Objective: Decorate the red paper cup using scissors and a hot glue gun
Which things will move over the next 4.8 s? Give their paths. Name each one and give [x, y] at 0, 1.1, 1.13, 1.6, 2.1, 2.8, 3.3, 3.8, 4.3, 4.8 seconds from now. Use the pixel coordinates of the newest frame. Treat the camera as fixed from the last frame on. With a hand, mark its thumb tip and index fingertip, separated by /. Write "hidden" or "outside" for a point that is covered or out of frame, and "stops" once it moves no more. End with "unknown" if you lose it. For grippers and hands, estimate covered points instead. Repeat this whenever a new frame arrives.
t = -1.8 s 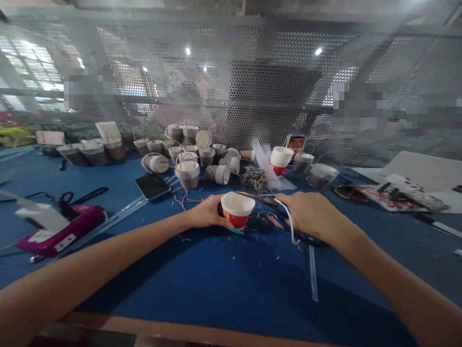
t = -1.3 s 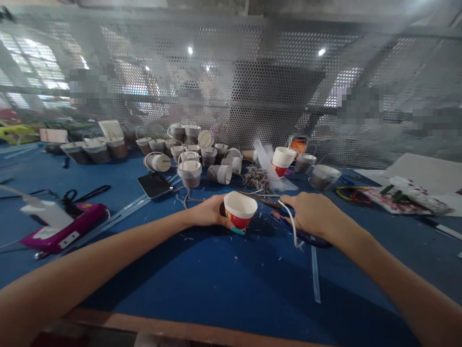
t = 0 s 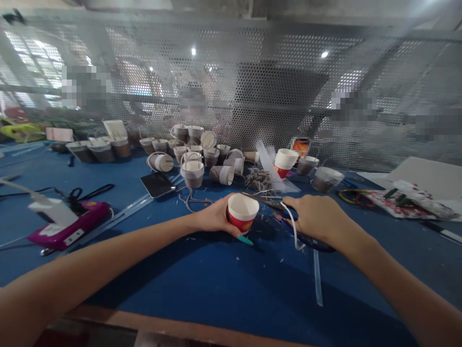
left hand: [242, 239]/[249, 203] [244, 239]/[252, 205] [243, 239]/[253, 205] [240, 237]/[251, 198] [244, 239]/[254, 206] [243, 239]/[253, 211] [239, 238]/[256, 210] [243, 243]/[252, 202] [241, 240]/[252, 207] [240, 239]/[254, 204]

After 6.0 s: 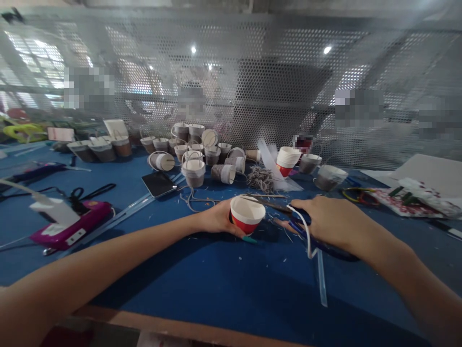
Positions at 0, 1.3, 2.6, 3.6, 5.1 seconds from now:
right hand: [282, 220]/[290, 213] [282, 220]/[286, 211] [280, 213]/[287, 203] [277, 214]/[282, 206] [277, 217]/[284, 209]

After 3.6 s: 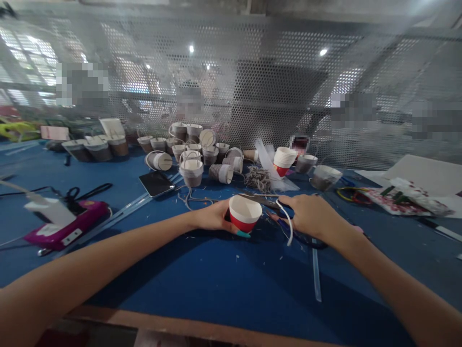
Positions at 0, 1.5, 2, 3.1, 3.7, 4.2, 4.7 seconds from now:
left hand: [243, 235]/[254, 206] [240, 244]/[255, 211] [243, 240]/[254, 203] [242, 241]/[250, 201] [241, 236]/[252, 206] [238, 236]/[253, 207] [237, 236]/[256, 212]
right hand: [274, 213]/[278, 205] [274, 216]/[280, 208] [277, 218]/[283, 205] [277, 214]/[283, 207] [278, 219]/[284, 212] [279, 219]/[283, 213] [274, 217]/[281, 210]

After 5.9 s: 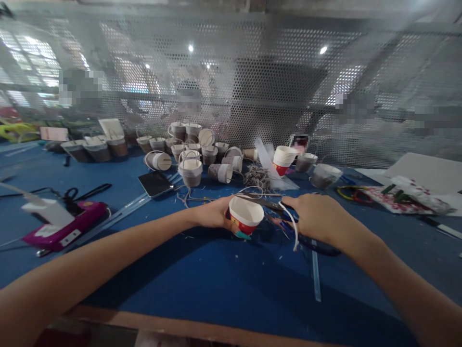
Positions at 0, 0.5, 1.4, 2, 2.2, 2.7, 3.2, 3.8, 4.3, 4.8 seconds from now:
left hand: [243, 236]/[256, 208] [242, 235]/[255, 206] [246, 238]/[254, 204] [242, 237]/[255, 206] [242, 239]/[254, 209] [239, 242]/[257, 214] [242, 238]/[249, 201] [241, 237]/[252, 205] [241, 236]/[254, 201] [247, 233]/[247, 197]
right hand: [278, 218]/[282, 208] [278, 207]/[286, 204] [282, 216]/[283, 205] [279, 216]/[283, 210] [278, 216]/[282, 209] [276, 215]/[281, 210] [278, 214]/[283, 208] [277, 213]/[282, 207] [276, 207]/[284, 206] [279, 212]/[286, 206]

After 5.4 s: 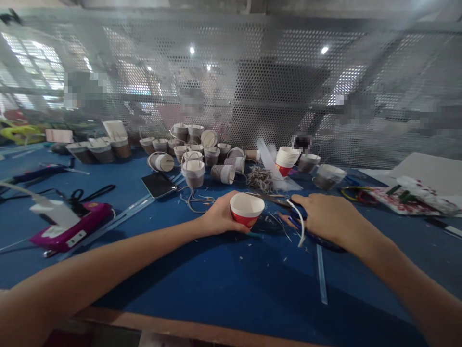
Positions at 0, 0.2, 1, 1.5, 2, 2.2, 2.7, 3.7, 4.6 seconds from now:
left hand: [251, 234]/[247, 202] [252, 235]/[247, 200] [249, 233]/[248, 202] [246, 235]/[253, 201] [246, 235]/[253, 191] [251, 237]/[250, 200] [250, 238]/[255, 203] [246, 238]/[260, 202] [252, 239]/[259, 204]

